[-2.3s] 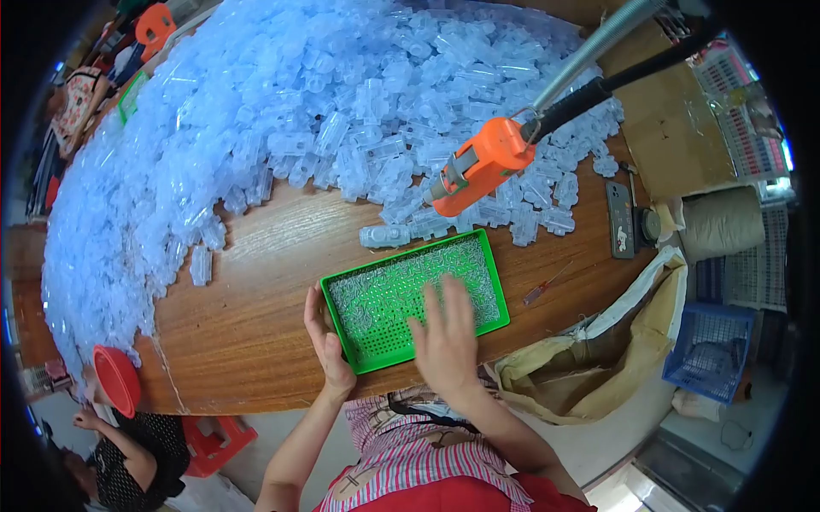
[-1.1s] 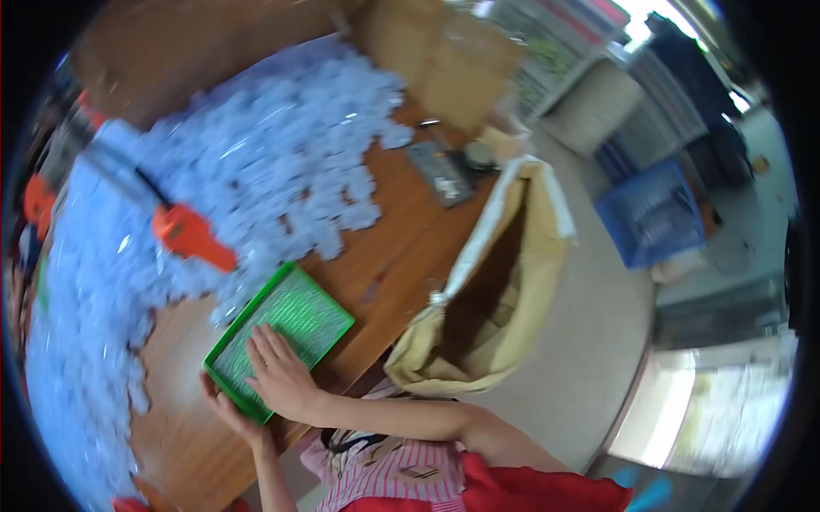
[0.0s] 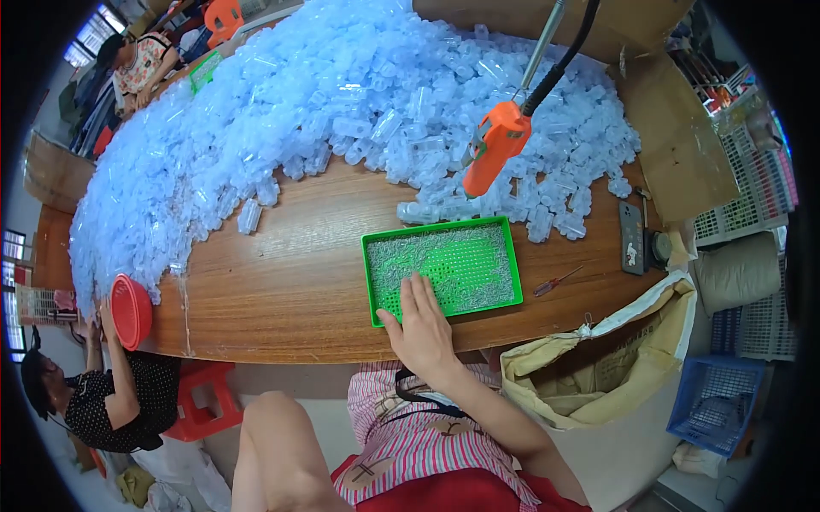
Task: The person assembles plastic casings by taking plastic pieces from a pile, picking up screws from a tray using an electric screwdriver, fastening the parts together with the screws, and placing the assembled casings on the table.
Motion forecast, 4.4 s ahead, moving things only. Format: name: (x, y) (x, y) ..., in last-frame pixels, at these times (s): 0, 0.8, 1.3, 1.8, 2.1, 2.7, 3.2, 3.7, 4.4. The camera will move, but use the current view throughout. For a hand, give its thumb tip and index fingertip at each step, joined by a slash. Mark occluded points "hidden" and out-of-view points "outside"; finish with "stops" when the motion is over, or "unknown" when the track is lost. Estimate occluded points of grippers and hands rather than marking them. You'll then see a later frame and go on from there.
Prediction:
orange electric screwdriver: (497, 147) (497, 147) (497, 147) (497, 147) (497, 147) (497, 147) (497, 147) (497, 147) (507, 177)
green tray of screws: (441, 270) (441, 270) (441, 270) (441, 270) (441, 270) (441, 270) (432, 281) (424, 281) (424, 281)
clear plastic casing: (418, 212) (414, 211) (444, 264) (461, 306) (440, 360) (421, 373) (420, 367) (427, 365) (431, 363)
right hand: (384, 309)/(412, 278) (457, 297)/(465, 279) (509, 288)/(509, 261) (475, 314)/(474, 284) (455, 380)/(442, 370) (480, 314)/(482, 300) (461, 332)/(460, 323) (455, 331)/(462, 311) (498, 168)/(486, 152)

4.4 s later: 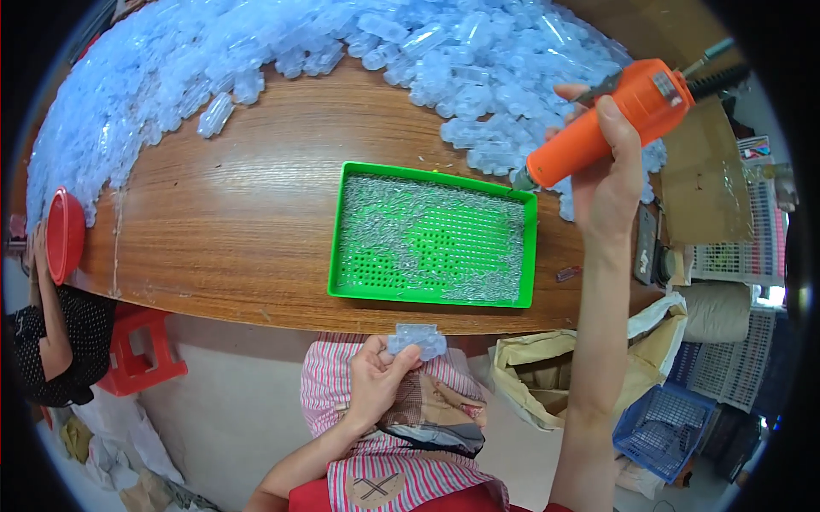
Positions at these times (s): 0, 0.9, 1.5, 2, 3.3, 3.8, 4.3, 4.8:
orange electric screwdriver: (610, 124) (571, 232) (491, 403) (474, 402) (615, 172) (571, 45) stops
clear plastic casing: (416, 342) (423, 345) (425, 343) (428, 337) (408, 365) (252, 241) (252, 233) (252, 233)
clear plastic casing: (464, 132) (464, 132) (464, 132) (464, 132) (464, 132) (464, 132) (466, 132) (412, 274)
left hand: (412, 348)/(407, 339) (417, 352)/(411, 341) (419, 349)/(412, 338) (421, 343)/(415, 338) (400, 383)/(391, 342) (238, 241)/(218, 221) (294, 258)/(286, 211) (411, 295)/(409, 245)
right hand: (608, 108)/(581, 89) (608, 242)/(527, 193) (547, 496)/(503, 393) (526, 475)/(469, 374) (602, 162)/(588, 143) (549, 193)/(572, 160) (462, 147)/(474, 126) (557, 98)/(593, 89)

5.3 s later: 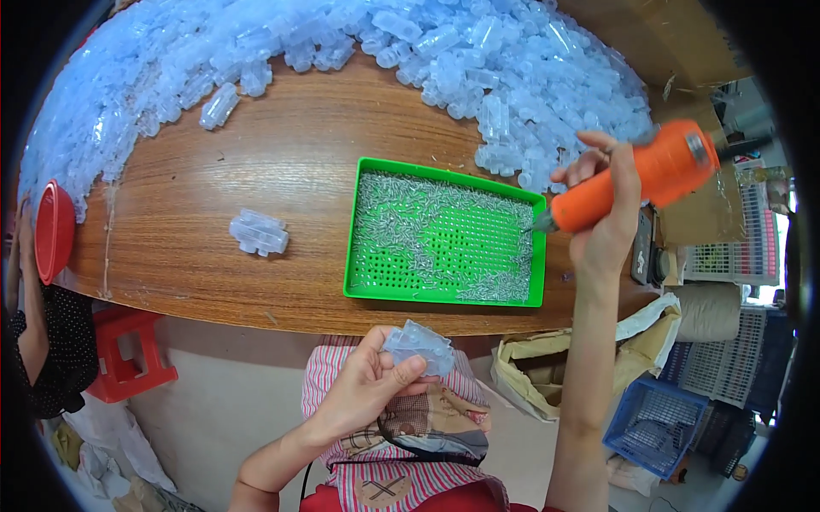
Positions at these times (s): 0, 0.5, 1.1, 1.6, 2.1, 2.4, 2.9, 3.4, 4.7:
orange electric screwdriver: (633, 178) (591, 271) (583, 272) (587, 372) (541, 399) (536, 397) (500, 415) (535, 387) (600, 91)
clear plastic casing: (419, 349) (427, 345) (429, 345) (430, 342) (431, 337) (433, 336) (437, 336) (433, 336) (223, 213)
left hand: (418, 360)/(419, 338) (426, 357)/(427, 343) (431, 359)/(427, 345) (435, 355)/(432, 337) (436, 349)/(435, 336) (440, 349)/(437, 337) (442, 351)/(437, 342) (441, 349)/(438, 339) (265, 218)/(234, 178)
right hand: (625, 150)/(583, 135) (592, 271)/(550, 217) (581, 268)/(536, 218) (624, 437)/(593, 322) (560, 466)/(522, 361) (533, 454)/(505, 356) (479, 468)/(473, 378) (493, 417)/(483, 323) (508, 164)/(502, 141)

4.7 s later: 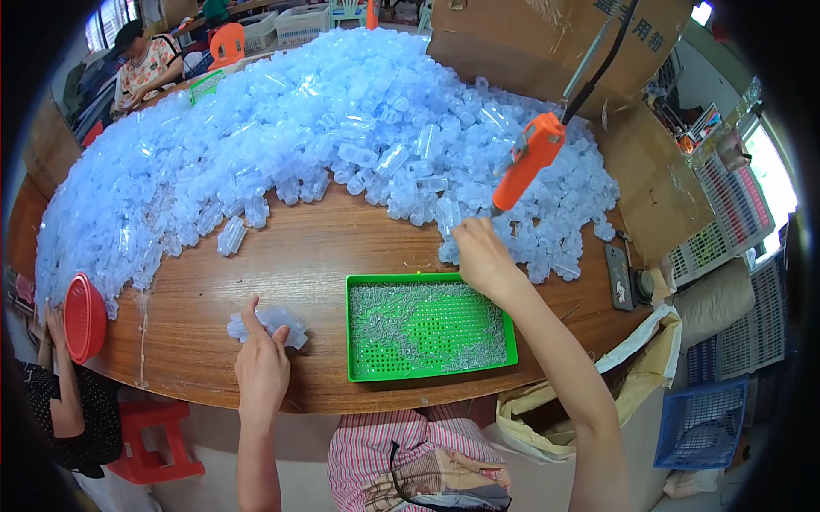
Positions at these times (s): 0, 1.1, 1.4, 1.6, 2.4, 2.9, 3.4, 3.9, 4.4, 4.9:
orange electric screwdriver: (529, 160) (537, 184) (566, 227) (571, 263) (543, 290) (540, 296) (546, 303) (515, 432) (500, 439) (483, 440)
clear plastic casing: (455, 251) (408, 389) (411, 408) (408, 420) (418, 447) (423, 418) (426, 413) stops
left hand: (280, 329)/(252, 299) (400, 403)/(393, 371) (401, 416)/(406, 401) (404, 428)/(395, 406) (402, 448)/(410, 421) (419, 431)/(419, 414) (424, 426)/(423, 413) (426, 420)/(420, 411) stops
right hand: (468, 252)/(459, 234) (529, 204)/(525, 170) (518, 229)/(510, 216) (526, 261)/(499, 254) (506, 297)/(474, 284) (505, 300)/(472, 285) (514, 305)/(475, 281) (522, 475)/(466, 402) (503, 484)/(454, 409) (486, 491)/(447, 411)

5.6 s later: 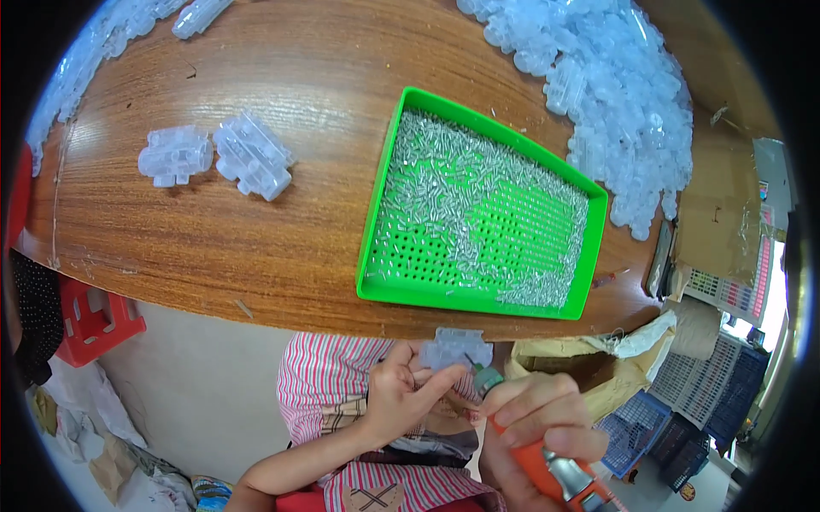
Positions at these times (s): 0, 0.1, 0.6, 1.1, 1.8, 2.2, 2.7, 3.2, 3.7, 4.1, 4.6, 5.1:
orange electric screwdriver: (545, 458) (559, 455) (533, 476) (524, 469) (649, 371) (672, 175) (667, 59) (667, 59) (667, 59) (687, 152) (668, 346) (653, 307)
clear plastic casing: (456, 349) (458, 345) (453, 339) (455, 348) (467, 333) (443, 373) (247, 234) (227, 200) stops
clear plastic casing: hidden hidden hidden hidden hidden hidden hidden (546, 103) (495, 261) (433, 383) (447, 344) (443, 340)
left hand: (452, 368)/(438, 347) (455, 365)/(443, 343) (449, 362)/(436, 337) (450, 369)/(436, 340) (467, 352)/(458, 340) (442, 408)/(444, 353) (233, 246)/(209, 203) (296, 224)/(291, 178) (486, 267)/(478, 197) (424, 388)/(425, 357) (433, 355)/(436, 344) (433, 355)/(426, 347)
right hand: outside/(565, 437) outside/(564, 423) outside/(540, 447) outside/(540, 457) (668, 433)/(628, 323) (697, 166)/(684, 144) (593, 118)/(621, 89) (552, 103)/(556, 108) (584, 252)/(561, 227) (711, 161)/(699, 121) (701, 407)/(677, 295) (688, 355)/(650, 235)

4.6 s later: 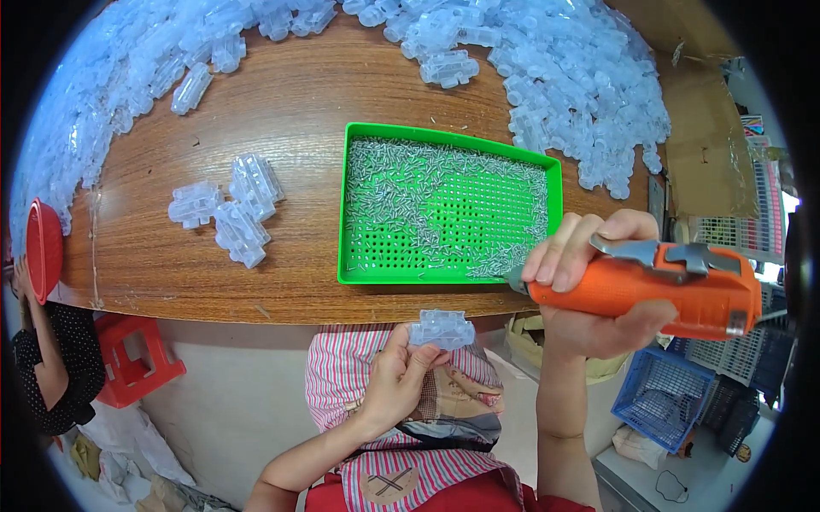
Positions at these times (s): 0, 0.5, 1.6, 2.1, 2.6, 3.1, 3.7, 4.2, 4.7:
orange electric screwdriver: (638, 285) (616, 253) (556, 404) (538, 413) (484, 421) (484, 412) (634, 118) (665, 50) (665, 50)
clear plastic casing: (442, 330) (439, 327) (442, 319) (442, 319) (450, 330) (446, 332) (434, 349) (385, 299) (271, 234)
left hand: (430, 341)/(433, 332) (430, 341)/(426, 336) (436, 336)/(426, 331) (437, 333)/(425, 332) (443, 346)/(429, 337) (442, 347)/(427, 337) (424, 370)/(423, 318) (366, 311)/(365, 260) (254, 232)/(234, 196)
right hand: (675, 334)/(610, 227) (648, 285)/(571, 182) (579, 486)/(542, 365) (548, 477)/(520, 365) (493, 496)/(486, 394) (489, 487)/(481, 373) (605, 105)/(590, 81) (440, 334)/(427, 265) (426, 90)/(473, 64)

